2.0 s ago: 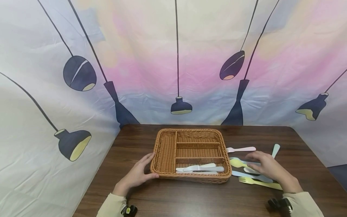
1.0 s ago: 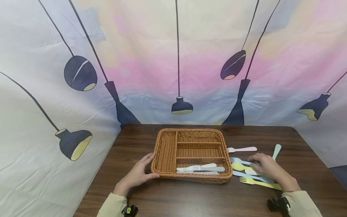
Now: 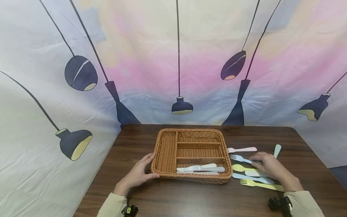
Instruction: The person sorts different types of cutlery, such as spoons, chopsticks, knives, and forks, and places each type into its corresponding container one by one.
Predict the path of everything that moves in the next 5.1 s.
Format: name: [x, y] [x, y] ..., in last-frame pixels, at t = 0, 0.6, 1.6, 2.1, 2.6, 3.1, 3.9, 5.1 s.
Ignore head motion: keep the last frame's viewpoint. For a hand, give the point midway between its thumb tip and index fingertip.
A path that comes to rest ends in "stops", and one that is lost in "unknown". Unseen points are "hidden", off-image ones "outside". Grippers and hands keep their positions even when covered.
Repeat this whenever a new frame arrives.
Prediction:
light blue plastic fork: [247, 161] [246, 157] [234, 145] [219, 143] [206, 146] [197, 155] stops
right hand: [247, 163] [246, 159] [233, 147] [217, 145] [204, 148] [200, 148] [203, 147] [226, 143]

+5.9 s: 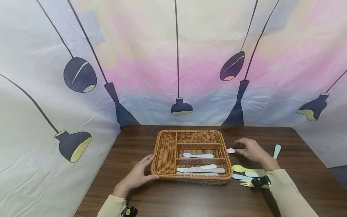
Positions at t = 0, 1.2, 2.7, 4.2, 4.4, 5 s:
pale pink plastic fork: [239, 151] [239, 150] [240, 152] [240, 143] [238, 142] [229, 141]
right hand: [231, 147] [232, 150] [236, 153] [237, 144] [234, 142] [224, 141]

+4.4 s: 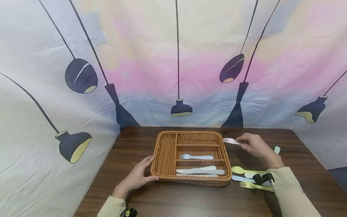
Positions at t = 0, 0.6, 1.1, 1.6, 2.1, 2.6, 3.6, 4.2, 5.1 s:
pale pink plastic fork: [237, 143] [229, 142] [222, 142] [212, 141] [205, 143] [194, 155] stops
right hand: [233, 144] [224, 143] [216, 143] [207, 142] [199, 144] [195, 146] [203, 145] [217, 146] [232, 151]

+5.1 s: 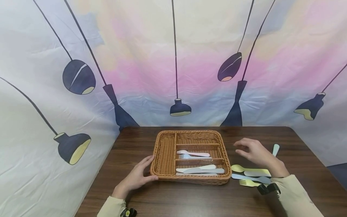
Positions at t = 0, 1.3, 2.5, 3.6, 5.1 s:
yellow plastic fork: [256, 184] [256, 184] [256, 185] [256, 185] [237, 157]
right hand: [231, 150] [238, 173] [241, 185] [241, 185] [223, 157]

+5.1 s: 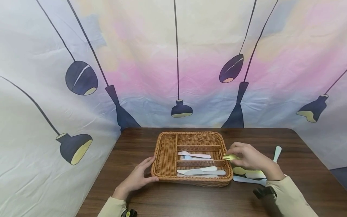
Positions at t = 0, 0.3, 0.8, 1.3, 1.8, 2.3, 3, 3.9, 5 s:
yellow plastic fork: [238, 159] [231, 151] [222, 144] [213, 140] [204, 140] [199, 141] [198, 153] stops
right hand: [224, 159] [218, 152] [209, 144] [201, 140] [191, 141] [186, 142] [186, 143] [199, 142] [224, 143]

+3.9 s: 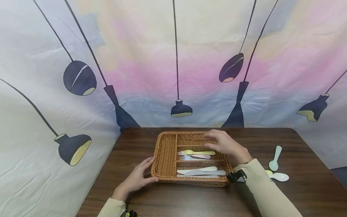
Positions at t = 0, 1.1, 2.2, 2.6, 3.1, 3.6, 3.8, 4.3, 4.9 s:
right hand: [199, 142] [224, 143] [250, 149] [260, 151] [270, 154] [271, 157] [271, 157] [271, 159] [274, 161]

